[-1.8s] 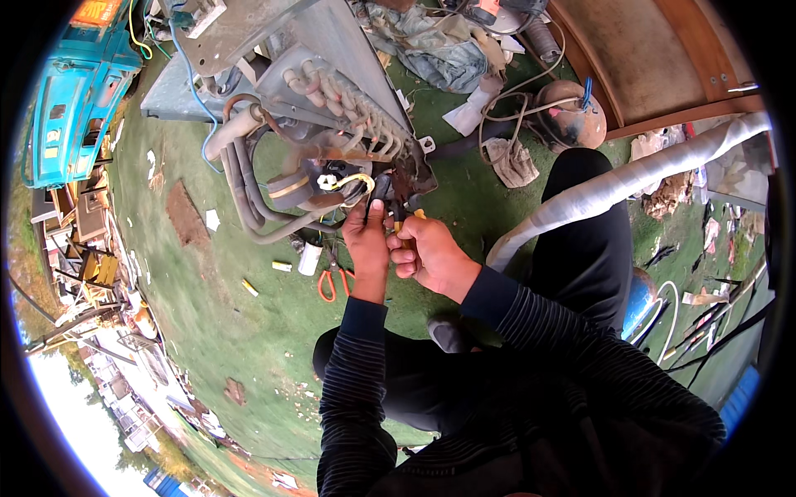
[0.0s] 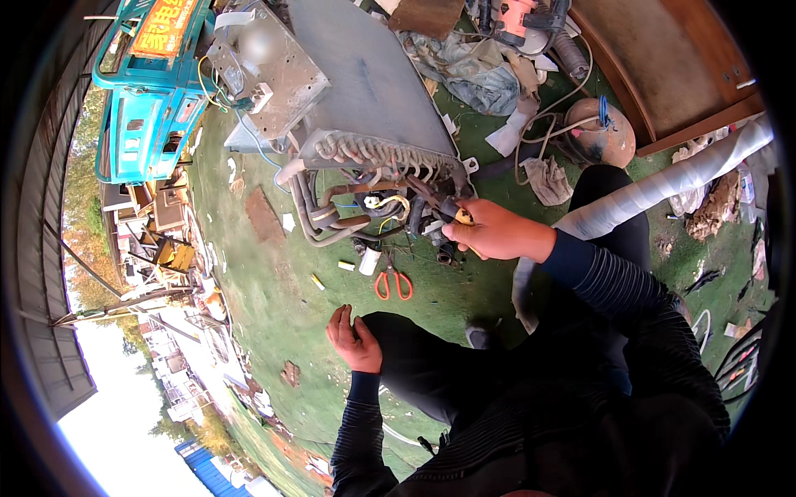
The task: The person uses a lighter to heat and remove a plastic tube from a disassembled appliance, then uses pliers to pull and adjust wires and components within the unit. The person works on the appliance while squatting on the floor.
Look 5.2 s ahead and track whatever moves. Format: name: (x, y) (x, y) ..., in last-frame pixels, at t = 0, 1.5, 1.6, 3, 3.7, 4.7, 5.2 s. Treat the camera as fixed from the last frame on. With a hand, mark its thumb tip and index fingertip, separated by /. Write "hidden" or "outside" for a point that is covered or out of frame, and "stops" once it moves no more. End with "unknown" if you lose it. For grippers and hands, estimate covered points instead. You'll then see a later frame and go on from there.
yellow-handled pliers: (451, 211) (449, 203) (448, 202) (454, 208) (463, 160) (453, 184) (454, 182)
left hand: (361, 317)/(353, 303) (358, 290)/(358, 283) (358, 292)/(358, 285) (361, 297)/(361, 290) stops
right hand: (447, 230)/(454, 230) (441, 205)/(455, 217) (440, 205)/(454, 217) (451, 208)/(459, 222) (463, 178)/(486, 171) (454, 204)/(467, 208) (461, 191)/(470, 203)

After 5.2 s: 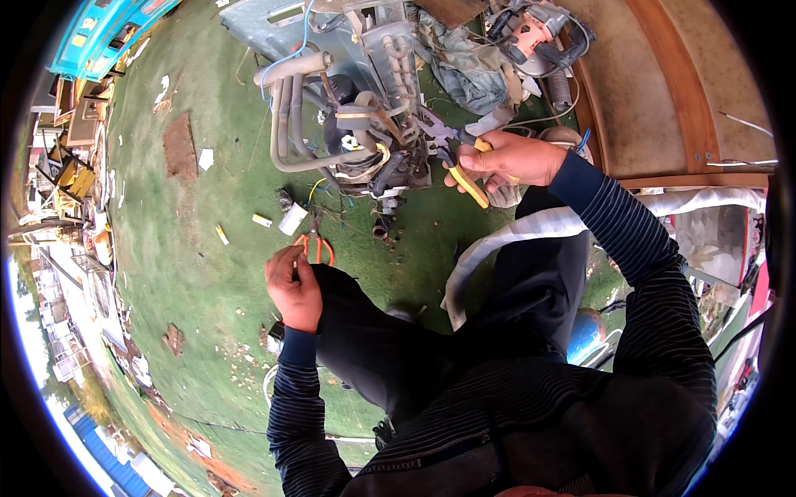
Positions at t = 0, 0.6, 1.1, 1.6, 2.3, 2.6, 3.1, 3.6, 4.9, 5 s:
yellow-handled pliers: (453, 150) (450, 145) (440, 144) (434, 151) (438, 148) (426, 185) (448, 144) (441, 138) stops
right hand: (461, 160)/(458, 176) (461, 162)/(446, 168) (450, 169)/(443, 166) (437, 169)/(450, 150) (444, 165)/(452, 142) (426, 193)/(426, 204) (467, 157)/(467, 125) (459, 143)/(466, 101) (446, 154)/(451, 134) (448, 151)/(454, 133)

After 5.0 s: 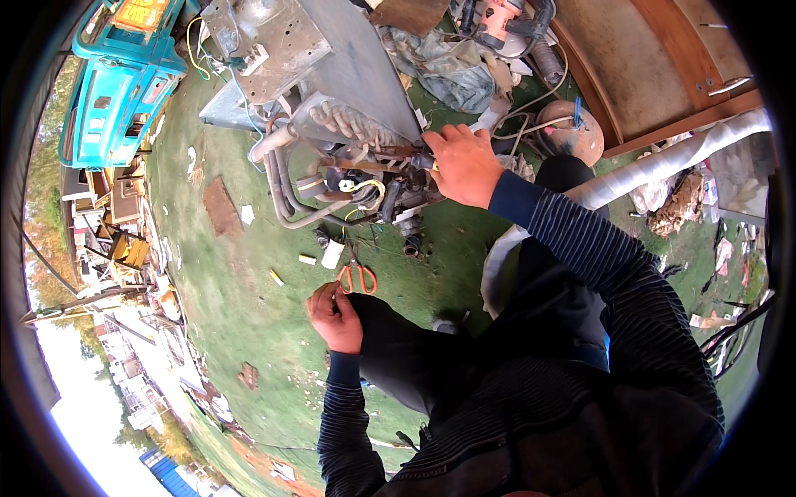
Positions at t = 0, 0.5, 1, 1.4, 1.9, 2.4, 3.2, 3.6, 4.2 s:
yellow-handled pliers: (422, 159) (425, 166) (446, 199) (438, 210) (419, 217) (412, 236) (433, 279) (473, 332) (433, 316)
left hand: (342, 291)/(341, 284) (569, 371)/(574, 348) (614, 368)/(616, 338) (408, 305)/(401, 287) (308, 322)/(293, 313) (315, 322)/(303, 312) (377, 326)/(377, 311) (399, 399)/(402, 381) (440, 452)/(443, 436)
right hand: (437, 166)/(439, 147) (435, 181)/(439, 158) (440, 207)/(450, 218) (439, 203)/(449, 214) (434, 209)/(439, 218) (439, 235)/(449, 240) (455, 278)/(462, 268) (473, 343)/(487, 326) (580, 353)/(587, 337)

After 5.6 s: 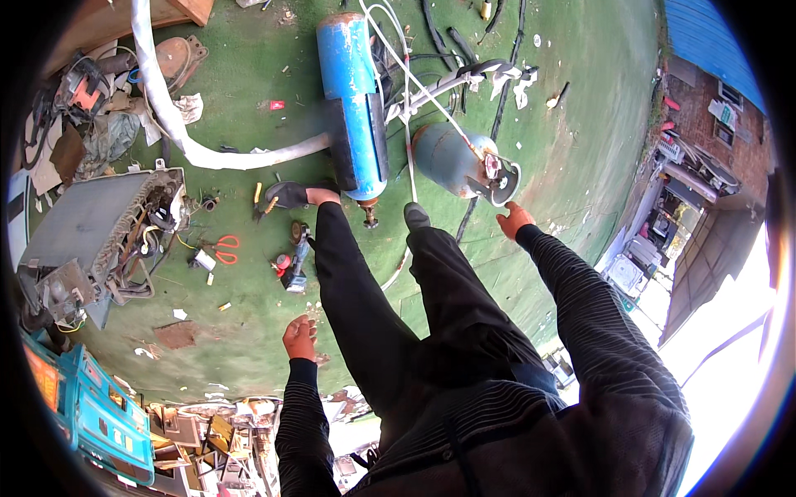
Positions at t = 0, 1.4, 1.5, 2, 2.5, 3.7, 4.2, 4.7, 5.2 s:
gas torch with blue handle: (318, 269) (318, 269) (318, 269) (318, 269) (323, 268) (379, 285) (352, 249) (354, 238) (398, 230)
left hand: (304, 320)/(306, 317) (390, 337)/(385, 332) (389, 335)/(384, 329) (338, 293)/(334, 291) (326, 270)/(320, 271) (377, 299)/(372, 300) (329, 357)/(329, 359) (325, 339)/(327, 340) (308, 252)/(299, 248)
right hand: (497, 217)/(506, 206) (421, 242)/(425, 236) (408, 243)/(413, 238) (399, 275)/(400, 270) (404, 279)/(405, 276) (377, 287)/(378, 281) (359, 258)/(358, 249) (362, 244)/(362, 233) (405, 237)/(407, 237)

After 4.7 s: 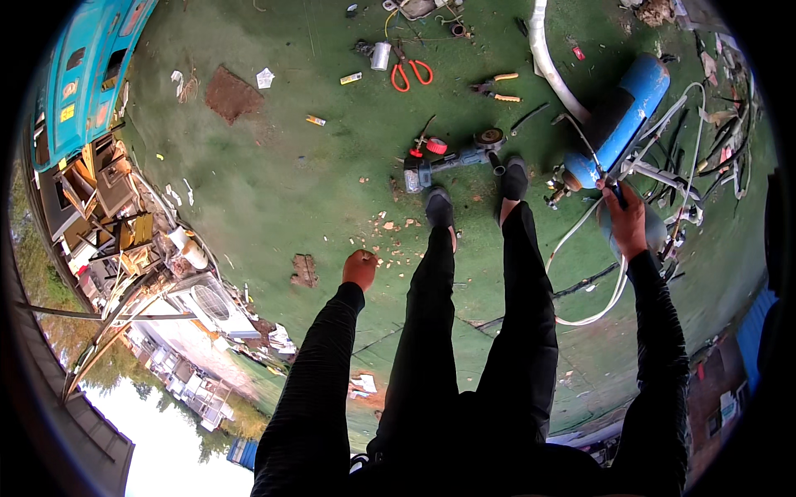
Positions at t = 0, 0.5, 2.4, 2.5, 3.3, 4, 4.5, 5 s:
gas torch with blue handle: (607, 180) (619, 218) (651, 85) (649, 79) (483, 62) (432, 43) (441, 44) (441, 45)
blue cordless angle grinder: (453, 160) (453, 164) (339, 129) stops
yellow and white lighter: (351, 78) (351, 78) (353, 79) (354, 74) (473, 64) (362, 42) (374, 27) (379, 28)
left hand: (376, 258)/(373, 261) (464, 170)/(460, 157) (359, 82)/(355, 78) (359, 81)/(356, 76) (483, 67)/(482, 52) (351, 44)/(351, 35) (371, 27)/(375, 27) (356, 21)/(379, 32)
right hand: (607, 191)/(608, 186) (617, 231)/(613, 234) (642, 94)/(640, 92) (642, 87)/(640, 85) (475, 75)/(472, 86) (419, 59)/(426, 72) (432, 58)/(436, 66) (437, 57)/(438, 64)

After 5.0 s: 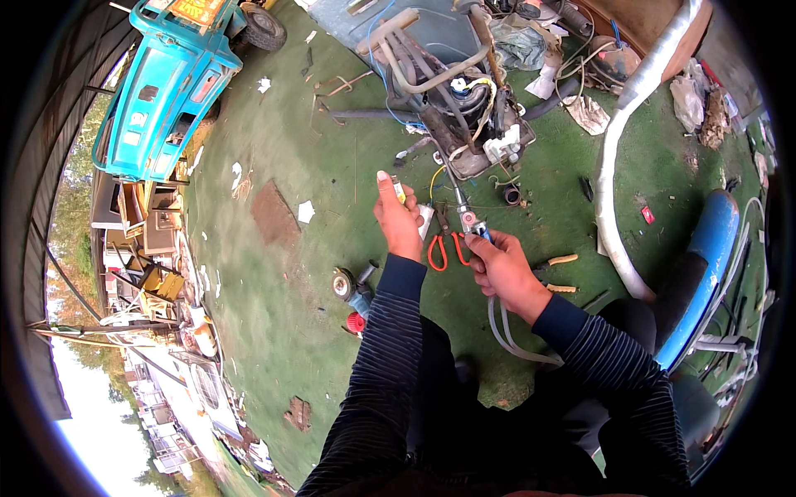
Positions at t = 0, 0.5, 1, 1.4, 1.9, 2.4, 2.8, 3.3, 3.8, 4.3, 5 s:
gas torch with blue handle: (471, 224) (445, 232) (452, 221) (463, 218) (462, 219) (571, 122) (649, 157) (553, 201) (500, 173) (496, 169) (484, 164)
yellow and white lighter: (397, 190) (396, 199) (429, 229) (444, 226) (447, 241) (403, 250) (416, 260) (416, 260) (416, 260) hidden hidden
thin brazing rod: (353, 173) (353, 173) (353, 173) (353, 173) (353, 173) (353, 173) (353, 173) (362, 175) (378, 180) (527, 111) (541, 84)
left hand: (378, 174)/(407, 193) (385, 192)/(402, 200) (447, 221)/(442, 210) (460, 213)/(458, 206) (458, 240)/(444, 220) (410, 257)/(401, 260) (398, 214)/(385, 216) (353, 190)/(349, 189) (344, 204)/(348, 191) (485, 121)/(488, 106) (521, 78)/(515, 68)
right hand: (468, 238)/(468, 249) (441, 245)/(442, 255) (447, 234)/(457, 251) (462, 234)/(465, 244) (462, 234)/(465, 244) (582, 123)/(555, 122) (660, 164)/(632, 153) (557, 206)/(540, 200) (497, 175)/(486, 174) (490, 169)/(479, 171) (477, 163)/(462, 167)

